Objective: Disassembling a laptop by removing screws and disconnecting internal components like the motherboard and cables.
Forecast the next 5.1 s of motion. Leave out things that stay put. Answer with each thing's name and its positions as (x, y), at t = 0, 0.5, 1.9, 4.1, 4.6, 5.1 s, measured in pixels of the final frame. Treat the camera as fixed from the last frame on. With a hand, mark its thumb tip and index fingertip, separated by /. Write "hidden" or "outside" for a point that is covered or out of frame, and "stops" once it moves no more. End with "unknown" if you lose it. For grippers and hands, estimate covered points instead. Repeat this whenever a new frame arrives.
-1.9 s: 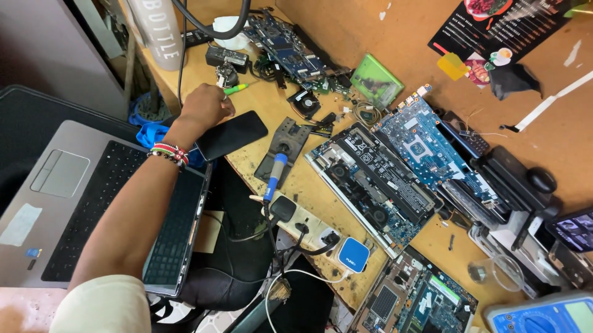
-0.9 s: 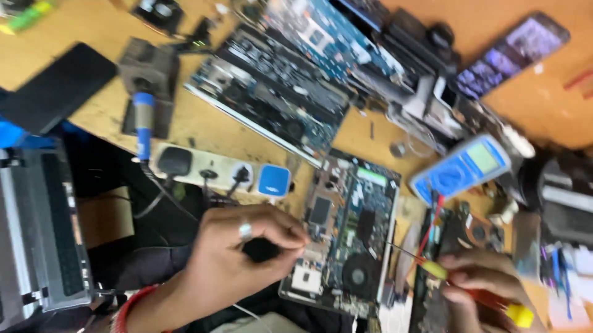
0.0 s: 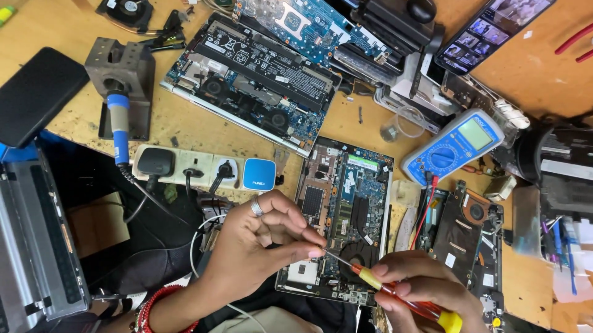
red and yellow screwdriver: (395, 291) (396, 290) (389, 297) hidden (457, 274) (417, 309)
left hand: (316, 253)/(302, 230) (317, 252)/(314, 225) (327, 274)/(312, 256) outside unknown

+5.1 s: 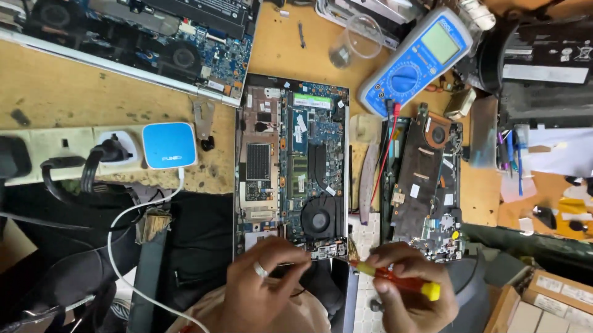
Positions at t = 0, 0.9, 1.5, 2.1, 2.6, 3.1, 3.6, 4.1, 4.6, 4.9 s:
red and yellow screwdriver: (385, 276) (353, 266) (355, 266) (364, 257) (365, 260) (363, 262) (359, 264) stops
left hand: (308, 264)/(304, 256) (301, 245)/(294, 230) (299, 245)/(293, 229) (312, 244)/(314, 230) (312, 243)/(313, 237) (313, 247)/(317, 238) (310, 244)/(312, 233) stops
right hand: (379, 275)/(394, 270) (349, 269)/(362, 264) (350, 268)/(362, 264) (362, 259)/(374, 253) (363, 263)/(374, 258) (361, 264)/(374, 260) (355, 267)/(367, 264) (356, 267)/(369, 266) (352, 269)/(364, 267) (351, 268)/(364, 266)

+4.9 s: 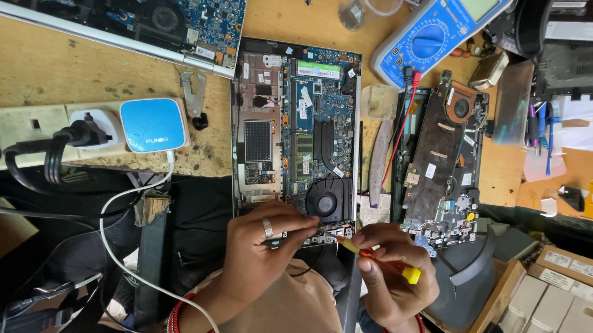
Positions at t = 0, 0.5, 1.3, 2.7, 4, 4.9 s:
red and yellow screwdriver: (370, 255) (403, 207) (385, 184) (392, 181) (386, 183) (386, 212)
left hand: (317, 230)/(318, 218) (302, 224)/(301, 207) (295, 212)/(300, 201) (287, 209)/(290, 207) (281, 210)/(265, 184) (256, 201)/(262, 195)
right hand: (365, 259)/(379, 256) (390, 207)/(415, 202) (374, 184)/(397, 176) (378, 181)/(423, 148) (375, 178)/(385, 179) (375, 210)/(382, 196)

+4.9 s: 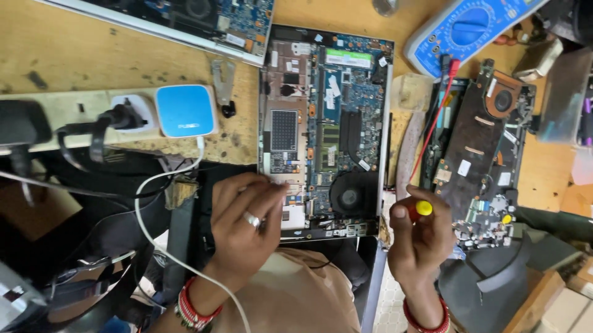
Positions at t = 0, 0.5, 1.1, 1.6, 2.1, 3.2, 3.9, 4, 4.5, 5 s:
red and yellow screwdriver: (414, 209) (399, 203) (384, 246) (359, 263) (355, 257) (366, 243) (357, 257) (357, 260) (360, 259) (367, 256)
left hand: (282, 191)/(288, 185) (257, 179)/(248, 153) (282, 236)/(263, 206) (316, 237)/(304, 248) (313, 227)/(296, 252) (314, 222)/(298, 204) (316, 225)/(297, 199) (316, 225)/(297, 199) (315, 226)/(294, 202) (313, 220)/(290, 198)
right hand: (403, 206)/(411, 192) (384, 208)/(393, 188) (360, 229)/(362, 225) (344, 242)/(345, 233) (342, 231)/(342, 228) (363, 228)/(352, 219) (369, 250)/(349, 221) (369, 250)/(351, 221) (370, 247)/(350, 223) (358, 236)/(351, 221)

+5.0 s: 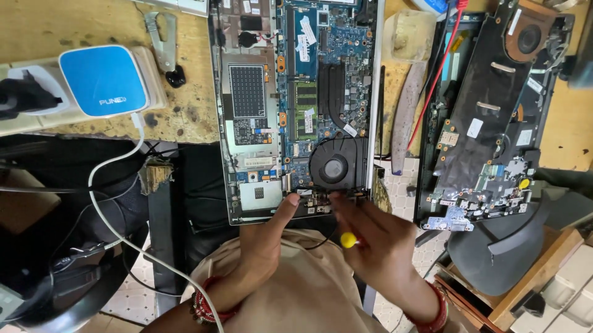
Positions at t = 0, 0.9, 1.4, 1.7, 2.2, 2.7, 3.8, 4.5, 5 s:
red and yellow screwdriver: (351, 239) (336, 225) (335, 216) (343, 214) (329, 226) (315, 219) stops
left hand: (295, 199)/(271, 175) (297, 202)/(274, 171) (297, 205)/(279, 176) (297, 206)/(279, 175) (300, 256)/(292, 248) (308, 238)/(309, 231) (313, 239)/(294, 219) (274, 210)/(280, 184) (284, 208)/(279, 184)
right hand: (340, 217)/(334, 199) (332, 189)/(327, 183) (329, 191)/(333, 184) (331, 191)/(333, 186) (309, 202)/(316, 193) (313, 192)/(306, 189) (317, 195)/(310, 192) (334, 203)/(308, 194) (326, 194)/(303, 194)

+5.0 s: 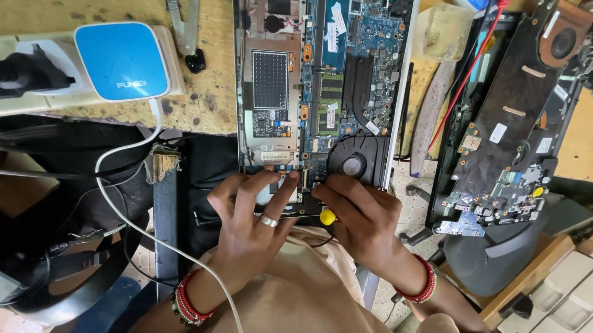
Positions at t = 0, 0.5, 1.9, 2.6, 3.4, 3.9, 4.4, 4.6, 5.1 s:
red and yellow screwdriver: (332, 216) (339, 223) (350, 226) (340, 228) (333, 239) (338, 237) (339, 235) (341, 230) (339, 229)
left hand: (295, 203)/(293, 177) (296, 214)/(278, 203) (320, 193)/(316, 182) (316, 187)/(308, 192) (306, 211)/(316, 196) (298, 195)/(315, 191) (297, 191)/(305, 188) (303, 190)/(308, 189) (296, 195)/(312, 195)
right hand: (342, 190)/(318, 189) (354, 196)/(320, 193) (363, 218)/(335, 193) (345, 202)/(332, 192) (327, 211)/(323, 191) (331, 203)/(328, 192) (335, 202)/(329, 191) (352, 200)/(330, 190) (355, 205)/(330, 190)

